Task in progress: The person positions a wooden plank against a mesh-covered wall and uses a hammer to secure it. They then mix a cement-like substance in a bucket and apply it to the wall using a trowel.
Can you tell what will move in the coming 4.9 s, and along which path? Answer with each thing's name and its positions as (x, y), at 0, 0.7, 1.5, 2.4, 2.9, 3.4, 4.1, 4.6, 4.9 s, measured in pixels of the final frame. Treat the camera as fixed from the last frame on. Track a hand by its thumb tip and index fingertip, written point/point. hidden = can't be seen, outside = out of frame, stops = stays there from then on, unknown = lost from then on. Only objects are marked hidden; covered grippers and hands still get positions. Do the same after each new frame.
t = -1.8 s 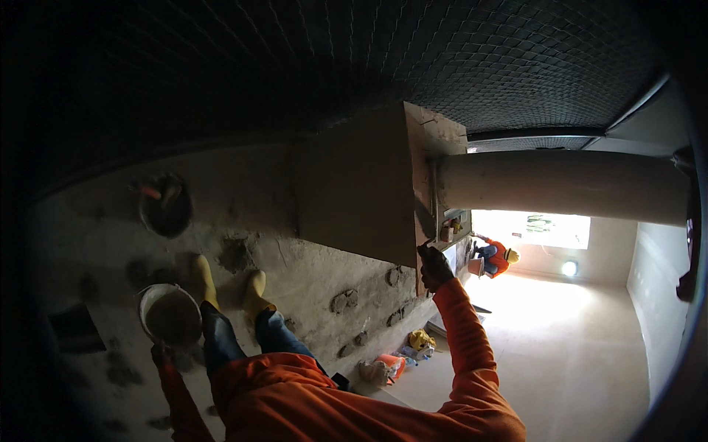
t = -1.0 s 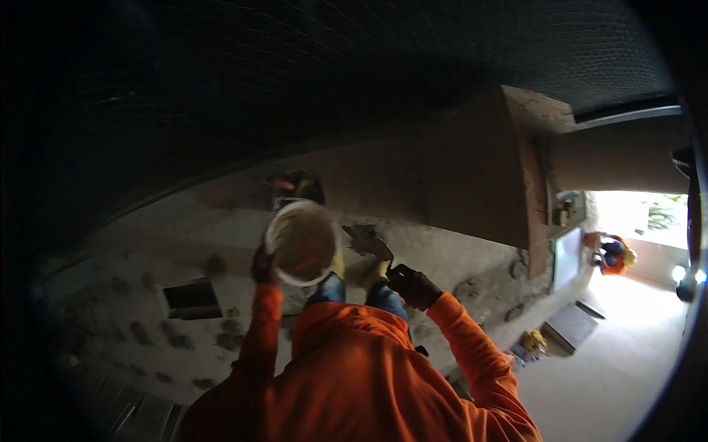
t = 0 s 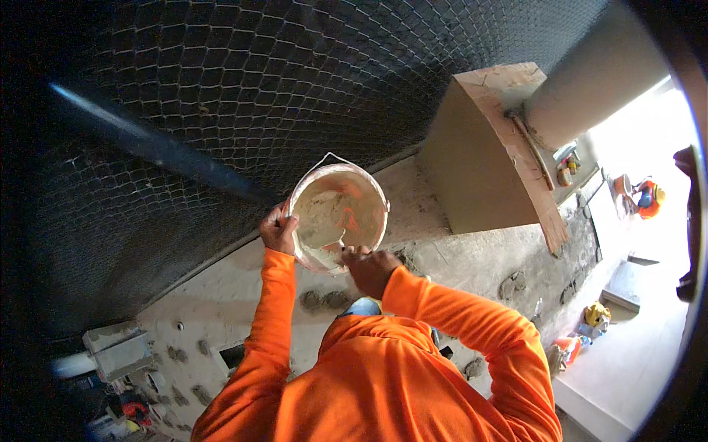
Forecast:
white mortar-stained bucket: (337, 218) (392, 237) (397, 221) (397, 227) stops
pointed mason's trowel: (335, 246) (401, 223) (397, 225) (403, 224) (402, 229) stops
steel finishing trowel with red handle: (304, 231) (304, 231) (304, 231) (304, 231) (305, 228) (296, 247) (316, 256) (306, 270) (308, 266)
left hand: (294, 219)/(285, 229) (363, 236)/(350, 242) (380, 214)/(378, 212) (356, 219)/(355, 216) (304, 230)/(302, 223) (288, 244)/(278, 242) (302, 256)/(299, 257) (305, 253)/(301, 251) (340, 223)/(335, 220)
right hand: (354, 255)/(348, 234) (412, 267)/(406, 244) (405, 238)/(405, 230) (410, 228)/(410, 216) (407, 228)/(409, 220) (406, 230)/(407, 223) (374, 236)/(377, 228) (375, 243)/(377, 242) (372, 242)/(370, 235)

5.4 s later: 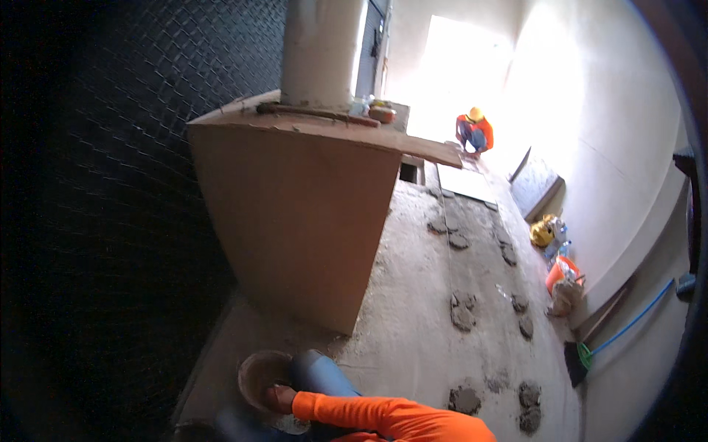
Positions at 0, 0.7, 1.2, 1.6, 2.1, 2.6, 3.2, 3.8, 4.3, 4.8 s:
steel finishing trowel with red handle: outside outside outside (191, 420) (187, 437) outside (175, 438) (169, 408) (193, 427) (190, 437)
wooden float: (170, 432) (170, 432) (170, 432) (170, 432) (170, 432) (170, 432) (170, 432) (169, 425) outside outside
left hand: (206, 387)/(201, 387) outside outside (213, 421)/(211, 419) (205, 434)/(206, 432) (206, 440)/(200, 438) outside/(186, 432) (184, 429)/(177, 430) outside outside
right hand: (268, 404)/(264, 397) (281, 390)/(280, 384) (257, 385)/(255, 379) (256, 395)/(253, 390) (264, 388)/(263, 383) (261, 388)/(261, 384) (202, 429)/(194, 413) (199, 401)/(188, 396) (218, 425)/(213, 423) (217, 432)/(215, 431)

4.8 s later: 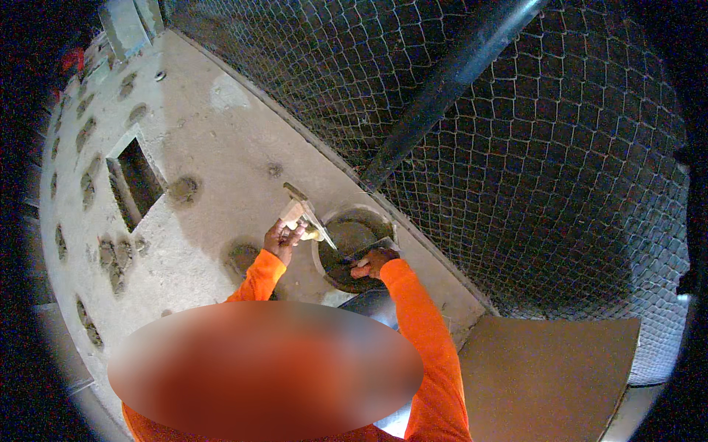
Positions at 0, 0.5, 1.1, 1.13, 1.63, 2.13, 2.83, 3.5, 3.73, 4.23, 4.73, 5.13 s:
steel finishing trowel with red handle: (368, 257) (385, 254) (377, 257) (376, 259) (377, 258) (474, 305) (471, 414) (462, 395) (446, 327) (421, 257) (413, 253) (410, 258)
wooden float: (304, 214) (315, 236) (311, 228) (311, 230) (319, 225) (345, 213) (354, 214) (363, 215) stops
small red brush: hidden hidden hidden hidden hidden hidden hidden hidden (372, 233) (402, 268) (359, 234) (366, 240)
left hand: (301, 228)/(299, 219) (318, 247)/(316, 233) (319, 247)/(317, 229) (318, 248)/(317, 229) (315, 240)/(314, 228) (350, 243)/(351, 232) (360, 239)/(363, 234) (379, 235)/(379, 234) (376, 210)/(378, 213) (382, 287)/(393, 283) (351, 246)/(360, 243) (352, 254)/(360, 250)
right hand: (358, 268)/(357, 262) (362, 269)/(366, 259) (359, 265)/(367, 253) (359, 266)/(367, 253) (373, 271)/(372, 259) (469, 337)/(478, 317) (455, 430)/(464, 421) (460, 422)/(461, 413) (437, 356)/(453, 342) (420, 265)/(444, 252) (414, 258)/(426, 245) (407, 268)/(418, 251)

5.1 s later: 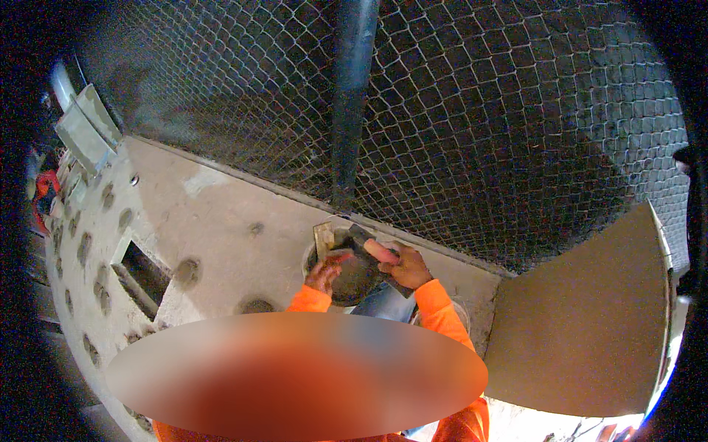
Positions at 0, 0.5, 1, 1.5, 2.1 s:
steel finishing trowel with red handle: (379, 256) (392, 259) (389, 263) (383, 258) (413, 257)
small red brush: (338, 259) (379, 234) (384, 240) (362, 243) (325, 256)
left hand: (333, 277)/(337, 270) (361, 237)/(360, 230) (372, 244)/(376, 239) (348, 248)/(345, 242) (317, 250)/(319, 248)
right hand: (380, 266)/(385, 246) (408, 273)/(386, 264) (402, 276)/(388, 266) (396, 271)/(376, 262) (430, 278)/(420, 260)

